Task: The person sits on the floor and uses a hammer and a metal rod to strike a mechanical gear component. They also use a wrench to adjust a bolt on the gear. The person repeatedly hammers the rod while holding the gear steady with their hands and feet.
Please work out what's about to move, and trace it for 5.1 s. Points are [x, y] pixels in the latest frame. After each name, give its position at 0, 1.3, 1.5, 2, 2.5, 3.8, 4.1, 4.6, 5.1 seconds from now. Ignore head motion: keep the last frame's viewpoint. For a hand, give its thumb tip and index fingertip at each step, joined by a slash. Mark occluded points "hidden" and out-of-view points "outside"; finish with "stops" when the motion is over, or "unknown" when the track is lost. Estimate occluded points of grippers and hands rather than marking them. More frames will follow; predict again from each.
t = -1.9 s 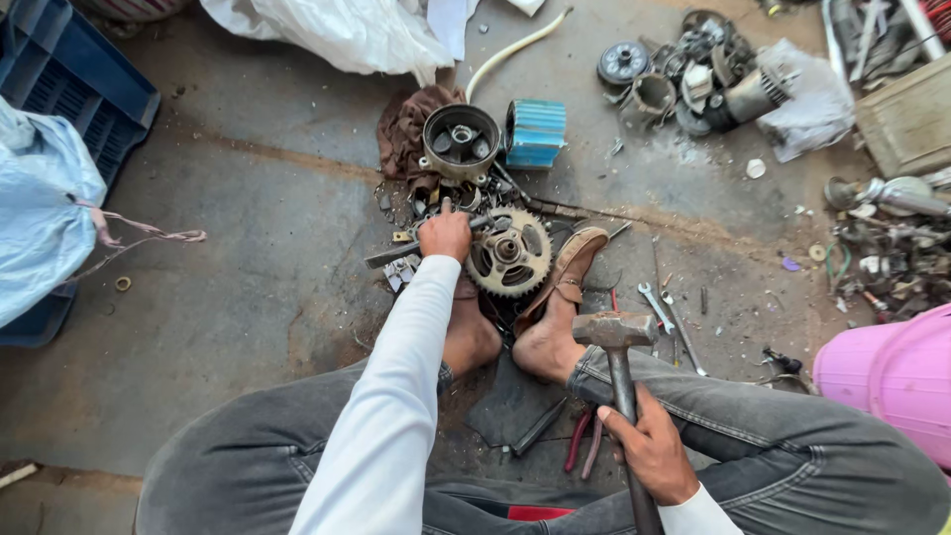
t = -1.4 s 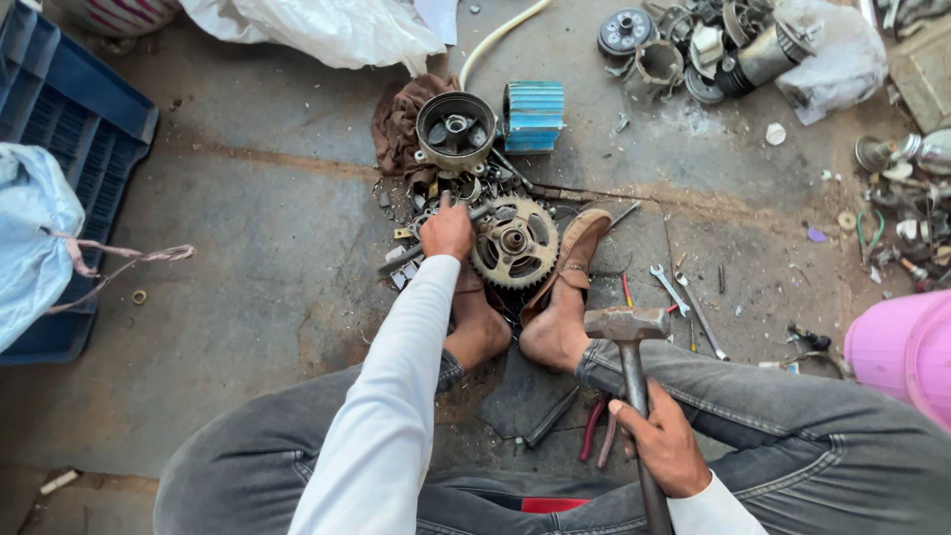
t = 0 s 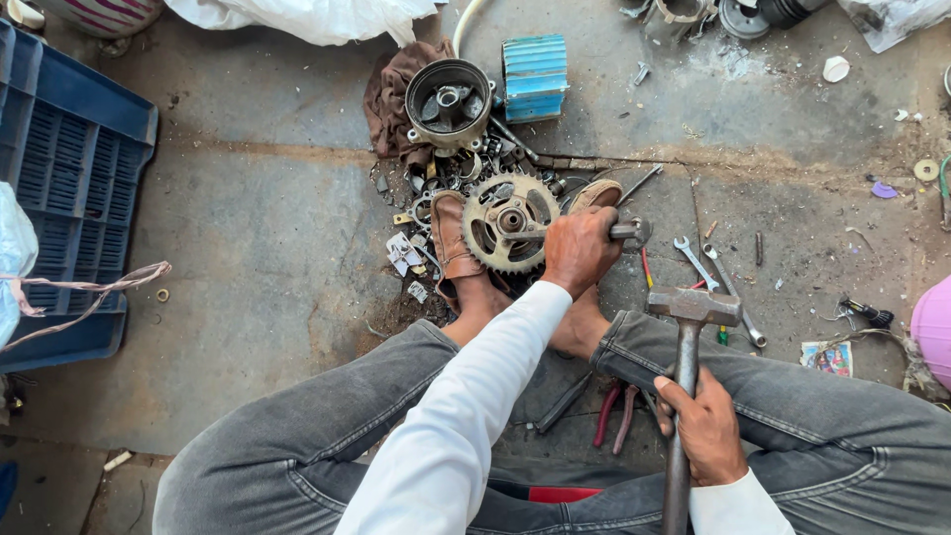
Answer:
steel sledge hammer: [687, 372] [674, 370] [673, 371] [672, 371] [670, 370] [674, 365] [646, 363] [640, 397] [638, 390]
metal chisel rod: [576, 233] [573, 250] [572, 251] [570, 257] [570, 257] [573, 268] [569, 270] [565, 272] [558, 280]
left hand: [622, 224]/[608, 229] [616, 262]/[609, 258] [617, 262]/[609, 258] [610, 276]/[607, 270] [610, 277]/[608, 272] [604, 285]/[600, 276] [602, 285]/[600, 277] [604, 286]/[601, 281] [594, 288]/[595, 279]
right hand: [658, 382]/[666, 381] [648, 375]/[662, 383] [647, 376]/[660, 382] [645, 375]/[658, 381] [644, 374]/[655, 378] [638, 368]/[655, 362] [614, 363]/[630, 360] [606, 388]/[625, 378] [607, 387]/[622, 377]

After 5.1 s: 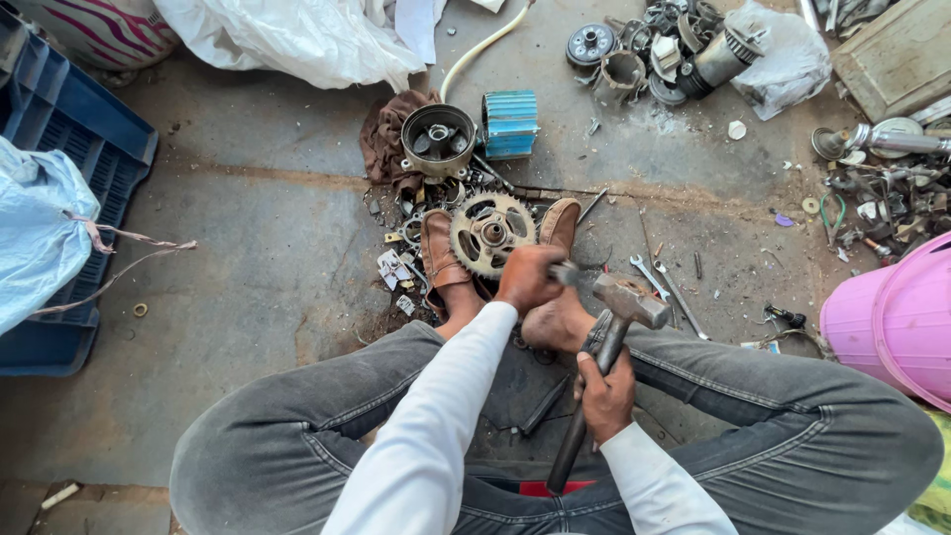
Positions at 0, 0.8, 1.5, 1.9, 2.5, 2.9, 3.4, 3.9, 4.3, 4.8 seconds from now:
steel sledge hammer: [608, 354] [600, 379] [595, 357] [598, 352] [608, 353] stops
metal chisel rod: [535, 265] [453, 291] [536, 268] [533, 255] [528, 255] [526, 253] [528, 258] stops
left hand: [564, 269]/[565, 261] [483, 265]/[475, 278] [568, 285]/[562, 273] [563, 277]/[558, 266] [557, 268]/[552, 262] [557, 262]/[549, 261] [557, 272]/[550, 268] [555, 276]/[551, 271] [556, 283]/[550, 274] [553, 284]/[548, 274]
right hand: [581, 353]/[593, 345] [574, 379]/[585, 378] [570, 351]/[583, 354] [572, 352]/[584, 354] [582, 353]/[594, 350] [582, 355]/[596, 353] [584, 345]/[598, 345] [582, 348]/[595, 347] stops

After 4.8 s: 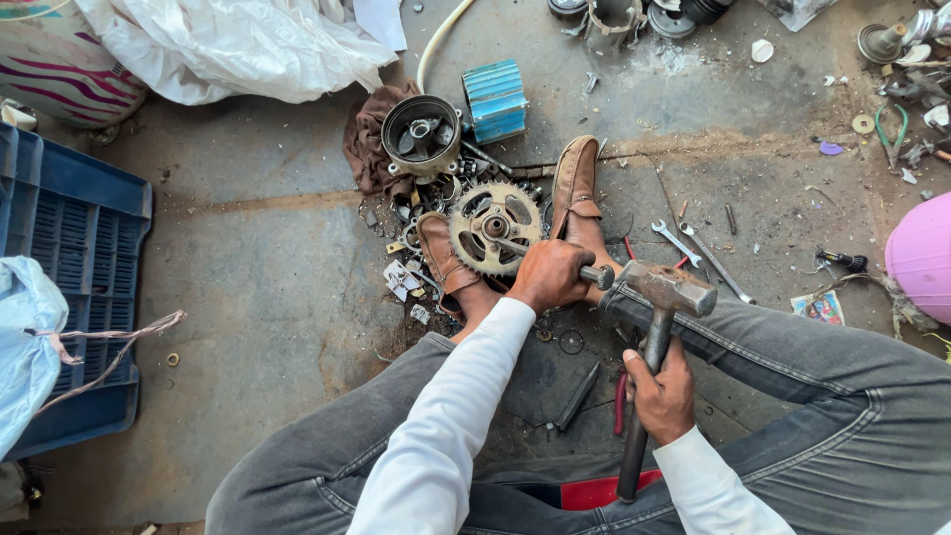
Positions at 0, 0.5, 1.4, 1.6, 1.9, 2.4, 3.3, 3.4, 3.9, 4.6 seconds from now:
steel sledge hammer: [655, 348] [654, 346] [657, 354] [623, 347] [621, 346] [654, 398] [641, 344] stops
metal chisel rod: [553, 260] [552, 259] [550, 263] [550, 263] [550, 265] [554, 267] [426, 237] [434, 237] [434, 224] [459, 232]
left hand: [586, 280]/[578, 271] [588, 282]/[579, 271] [584, 270]/[574, 268] [582, 271]/[575, 268] [581, 274]/[574, 269] [579, 277]/[577, 264] [489, 231]/[461, 186] [498, 231]/[462, 184] [497, 227]/[459, 192] [508, 227]/[460, 205]
right hand: [626, 353]/[642, 350] [625, 353]/[640, 349] [619, 351]/[636, 345] [598, 349]/[613, 344] [600, 346]/[617, 337] [591, 343]/[610, 340] [613, 351]/[627, 347] stops

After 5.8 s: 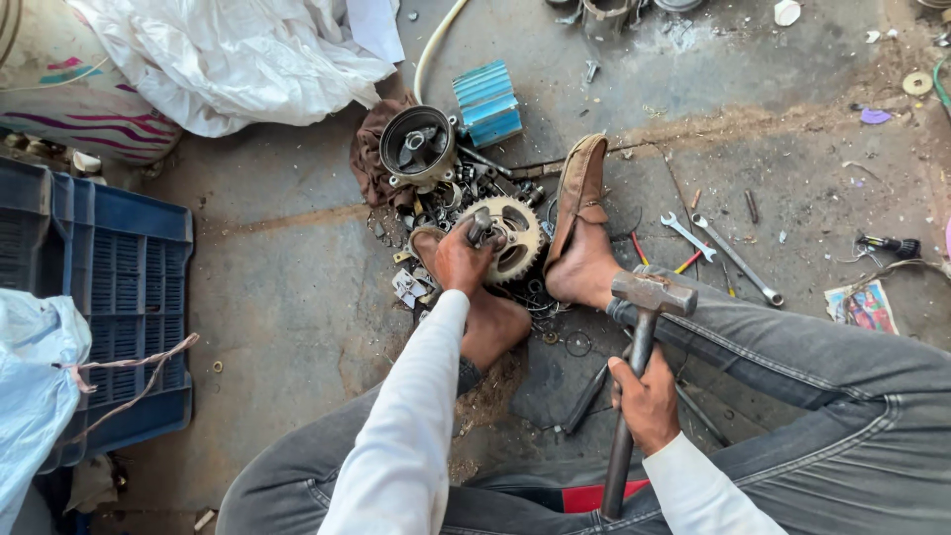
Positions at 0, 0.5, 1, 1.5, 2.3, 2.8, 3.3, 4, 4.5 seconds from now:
steel sledge hammer: [637, 357] [645, 359] [642, 359] [658, 369] [684, 405] [668, 343] [632, 332] [626, 395] [647, 367]
metal chisel rod: [468, 244] [557, 264] [549, 253] [546, 254] [547, 257] [551, 250] [555, 248] [556, 273] [545, 259]
left hand: [498, 236]/[479, 220] [595, 264]/[592, 256] [590, 253]/[595, 242] [592, 248]/[585, 245] [587, 249]/[584, 236] [589, 246]/[582, 245] [591, 252]/[584, 244] [592, 263]/[585, 246] [583, 264]/[576, 262]
right hand: [613, 359]/[626, 355] [617, 362]/[630, 359] [615, 363]/[628, 362] [629, 375]/[642, 372] [648, 413]/[663, 406] [628, 348]/[648, 345] [610, 339]/[633, 335] [591, 377]/[613, 362] [614, 371]/[635, 373]

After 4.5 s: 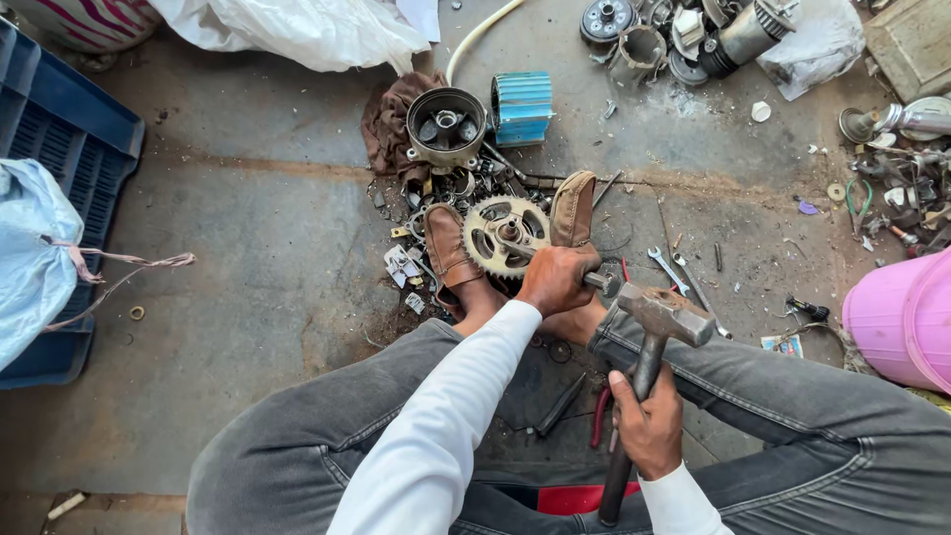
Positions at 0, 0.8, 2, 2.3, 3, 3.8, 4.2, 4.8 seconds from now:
steel sledge hammer: [645, 374] [629, 358] [655, 383] [654, 377] [650, 373] [653, 374] stops
metal chisel rod: [559, 265] [563, 266] [565, 266] [567, 253] [568, 246] [564, 271] stops
left hand: [593, 276]/[589, 273] [596, 277]/[593, 271] [601, 276]/[598, 270] [605, 253]/[597, 254] [605, 242]/[602, 242] [597, 285]/[594, 281] [594, 284]/[591, 283] [592, 284]/[597, 278]
right hand: [615, 374]/[631, 380] [626, 363]/[626, 365] [645, 376]/[639, 383] [643, 372]/[637, 383] [642, 366]/[635, 380] [649, 363]/[639, 376] stops

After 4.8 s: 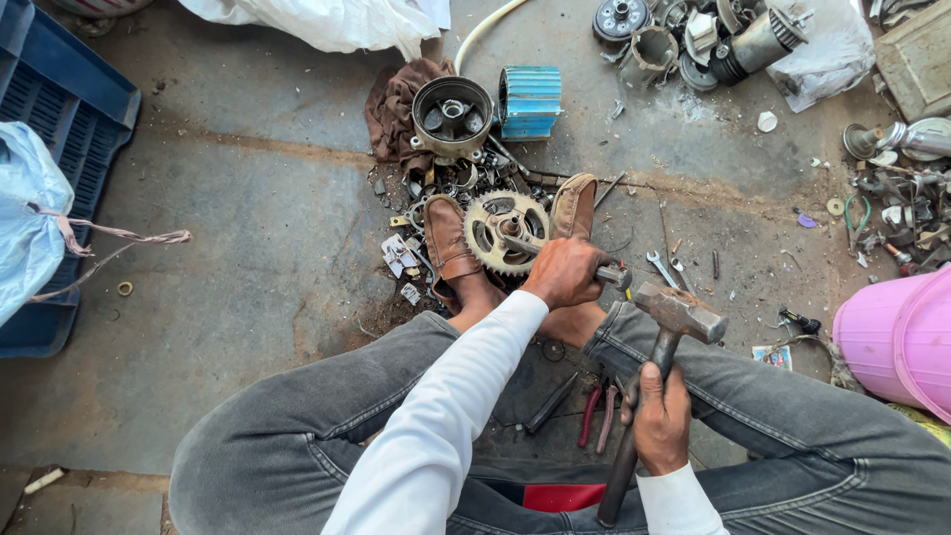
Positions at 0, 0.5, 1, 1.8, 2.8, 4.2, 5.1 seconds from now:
steel sledge hammer: [657, 373] [695, 377] [729, 376] [665, 383] [623, 364] [617, 368] [751, 261]
metal chisel rod: [568, 260] [568, 260] [565, 268] [447, 246] [450, 263] [447, 262] [662, 294]
left hand: [596, 278]/[601, 272] [597, 280]/[600, 272] [595, 284]/[597, 278] [468, 238]/[450, 242] [477, 261]/[459, 270] [485, 256]/[450, 258] [666, 331]/[670, 318]
right hand: [651, 364]/[640, 376] [684, 375]/[671, 379] [720, 371]/[706, 372] [650, 367]/[646, 390] [601, 354]/[603, 367] [600, 347]/[600, 361] [737, 272]/[754, 256]

